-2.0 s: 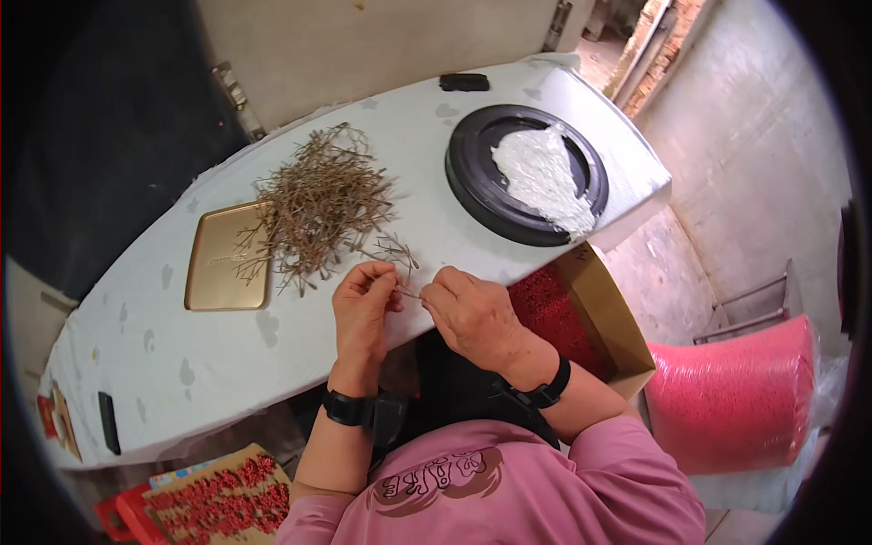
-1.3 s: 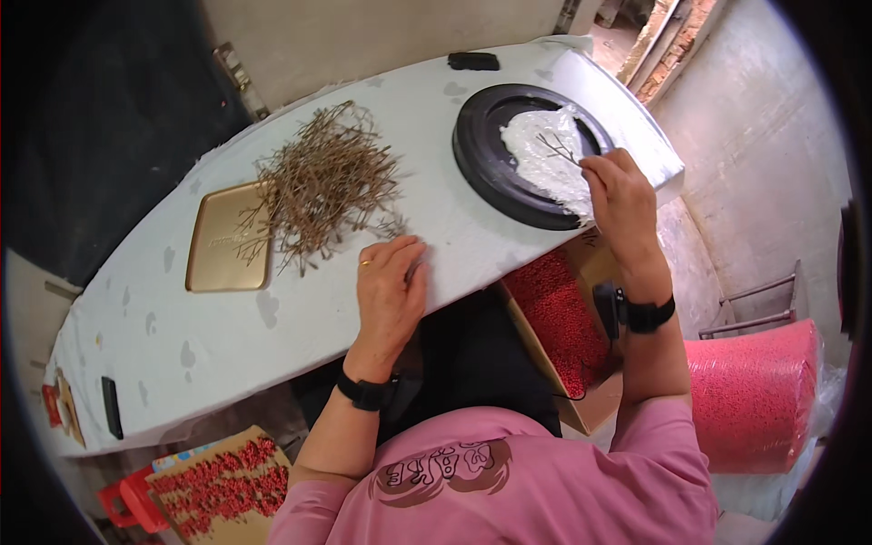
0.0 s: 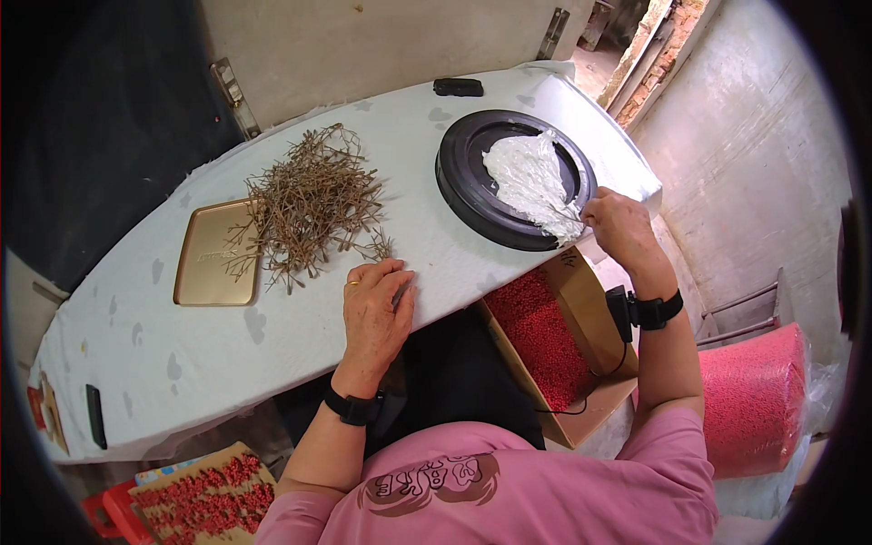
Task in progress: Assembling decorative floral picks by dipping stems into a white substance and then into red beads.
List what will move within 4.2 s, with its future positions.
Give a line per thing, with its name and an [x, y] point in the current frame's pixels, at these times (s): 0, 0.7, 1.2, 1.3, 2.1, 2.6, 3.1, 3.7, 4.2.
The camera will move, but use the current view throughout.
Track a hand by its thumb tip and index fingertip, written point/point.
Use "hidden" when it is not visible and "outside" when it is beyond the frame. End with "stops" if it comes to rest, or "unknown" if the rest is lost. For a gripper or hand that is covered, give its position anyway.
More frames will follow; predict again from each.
small branched stem: [568, 214] [560, 200] [579, 194] [576, 187] [589, 196] [552, 160] [555, 178] [566, 217] [559, 180]
right hand: [592, 214]/[592, 217] [585, 195]/[584, 196] [607, 196]/[607, 194] [596, 193]/[595, 190] [612, 191]/[611, 190] [565, 163]/[566, 164] [567, 178]/[567, 178] [590, 210]/[589, 210] [577, 180]/[574, 178]

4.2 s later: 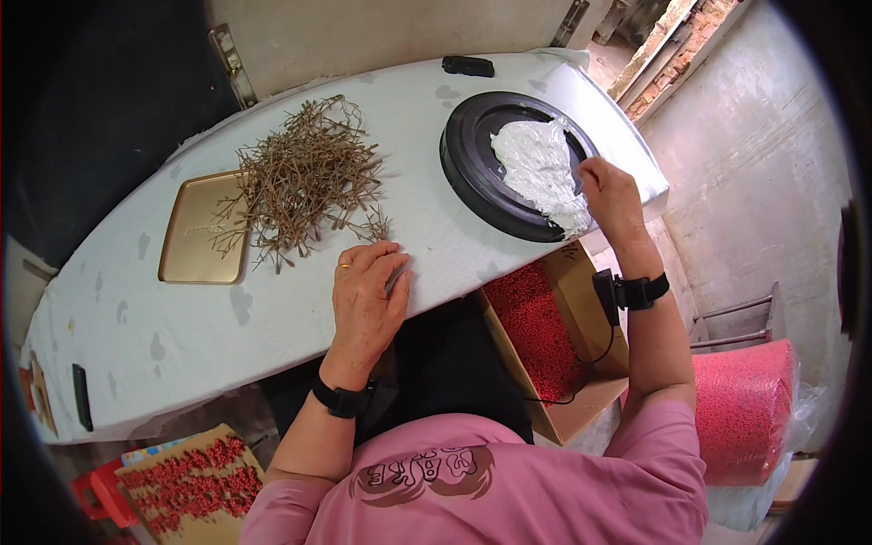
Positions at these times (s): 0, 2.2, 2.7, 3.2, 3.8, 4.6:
small branched stem: [568, 170] [579, 184] [577, 207] [593, 211] [575, 209] [590, 235]
right hand: [587, 172]/[583, 170] [605, 189]/[599, 185] [593, 204]/[595, 203] [621, 209]/[618, 205] [606, 222]/[594, 213] [617, 252]/[612, 242]

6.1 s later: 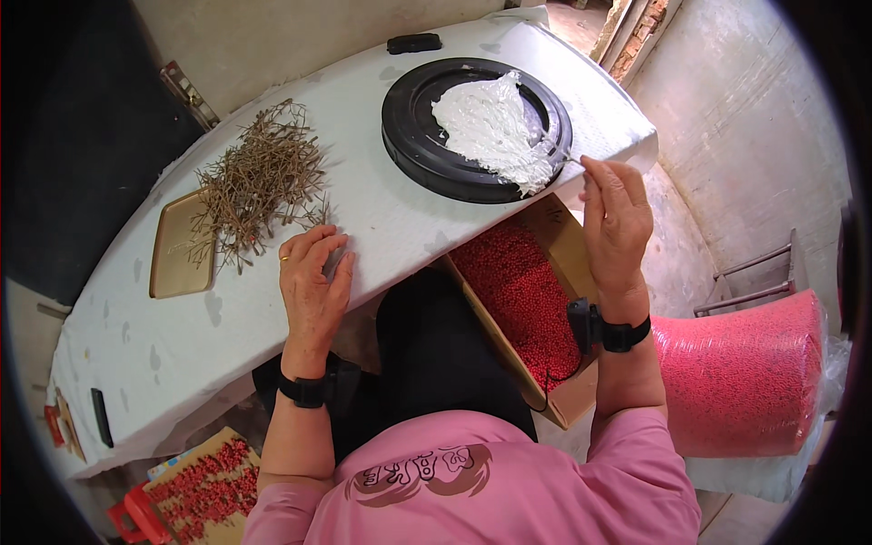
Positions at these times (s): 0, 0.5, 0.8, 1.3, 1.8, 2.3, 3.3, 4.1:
small branched stem: [555, 149] [531, 161] [525, 161] [585, 221] [542, 257] [508, 266] [502, 272] [499, 269]
left hand: [346, 260]/[341, 242] [347, 260]/[342, 242] [346, 260]/[342, 242] [561, 297]/[564, 286] [550, 276]/[553, 275] [499, 281]/[493, 278] [491, 284]/[484, 284] [486, 287]/[487, 285]
right hand: [590, 181]/[582, 157] [556, 182]/[551, 169] [555, 181]/[545, 165] [608, 245]/[610, 238] [563, 283]/[561, 277] [531, 293]/[528, 288] [542, 319]/[540, 309] [516, 331]/[522, 328]

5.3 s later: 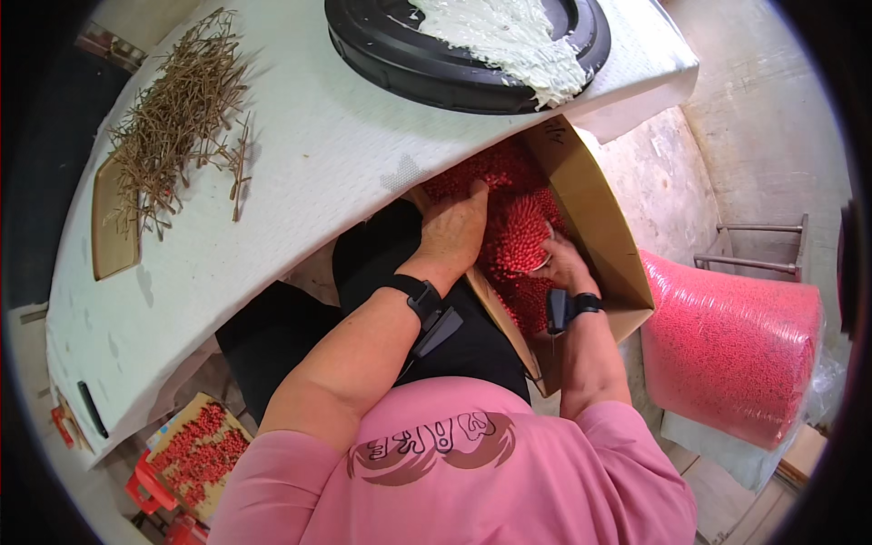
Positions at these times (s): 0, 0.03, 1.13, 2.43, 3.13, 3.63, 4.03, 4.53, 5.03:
small branched stem: [495, 178] [495, 177] [494, 182] [521, 208] [525, 210] [490, 186] [513, 199] [533, 214] [512, 197]
small white cup: [522, 245] [528, 240] [539, 229] [593, 208] [544, 239] [506, 253] [583, 213] [588, 175] [531, 251]
left hand: [471, 213]/[476, 199] [471, 213]/[476, 198] [472, 212]/[479, 196] [487, 211]/[488, 203] [505, 189]/[488, 191] [476, 181]/[470, 188] [487, 201]/[480, 195] [508, 209]/[502, 203] [490, 196]/[491, 203]
right hand: [540, 240]/[535, 226] [546, 236]/[541, 220] [557, 225]/[550, 205] [620, 209]/[616, 181] [560, 231]/[569, 222] [532, 255]/[525, 252] [601, 224]/[596, 194] [615, 199]/[634, 161] [542, 250]/[547, 240]

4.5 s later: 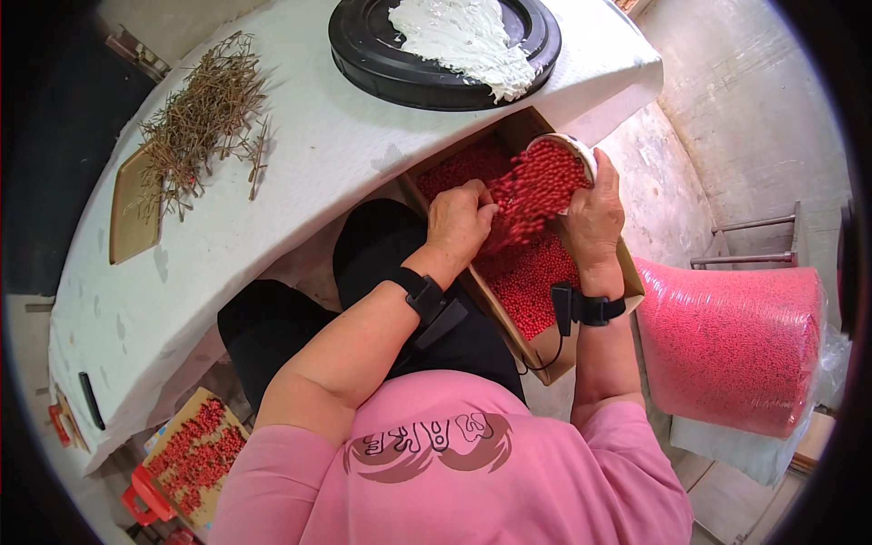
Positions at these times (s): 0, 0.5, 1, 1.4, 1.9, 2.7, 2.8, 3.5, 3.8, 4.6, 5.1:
small branched stem: [512, 208] [493, 195] [484, 186] [498, 202] [506, 206] [498, 195] [456, 186] [205, 473] [257, 486] [262, 474] [264, 478]
small white cup: [560, 169] [522, 257] [529, 242] [557, 179] [550, 221] hidden hidden hidden hidden hidden hidden
left hand: [490, 206]/[484, 201] [473, 196]/[474, 203] [462, 190]/[460, 193] [475, 211]/[475, 205] [480, 207]/[481, 205] [466, 198]/[461, 188] [419, 198]/[413, 188] [220, 494]/[219, 495] [273, 500]/[272, 502] [278, 486]/[277, 489] [284, 495]/[279, 495]
right hand: [587, 188]/[601, 151] [532, 256]/[536, 246] [547, 237]/[542, 230] [566, 177]/[585, 151] [553, 216]/[570, 193] [506, 240]/[502, 231] [499, 238]/[494, 228] [489, 227]/[492, 204] [515, 201]/[515, 180] [526, 192]/[526, 174] [493, 233]/[491, 216]

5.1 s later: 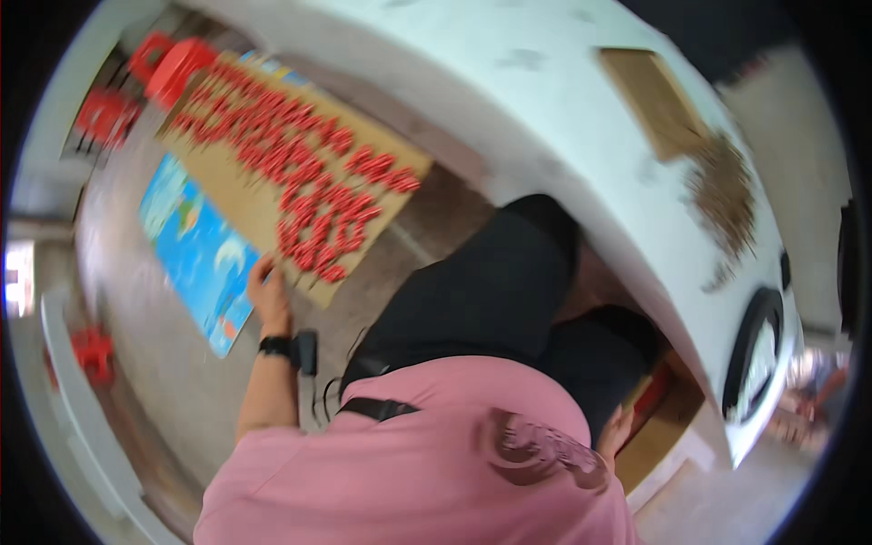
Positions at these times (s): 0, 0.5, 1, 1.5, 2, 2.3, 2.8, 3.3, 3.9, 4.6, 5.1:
small branched stem: hidden hidden hidden [715, 271] [719, 281] [718, 283] [713, 285] [731, 343] [772, 361] [750, 389] [753, 367]
small branched stem: hidden hidden hidden [720, 254] [719, 260] [721, 260] [716, 251] [724, 282] stops
left hand: [277, 266]/[272, 258] [603, 230]/[611, 214] [701, 286]/[711, 276] [708, 285]/[704, 280] [709, 289]/[707, 284] [706, 285]/[703, 279] [696, 265]/[701, 255] [693, 289]/[703, 278] [696, 295]/[702, 286] [698, 294]/[701, 287] unknown
right hand: [618, 406]/[626, 398] [607, 407]/[619, 401] [640, 406]/[651, 399] [696, 308]/[707, 297] [694, 305]/[702, 304] [694, 308]/[704, 303] [702, 319]/[709, 314] [725, 371]/[731, 364] [771, 383]/[771, 379] [753, 407]/[751, 404] [758, 385]/[757, 382]

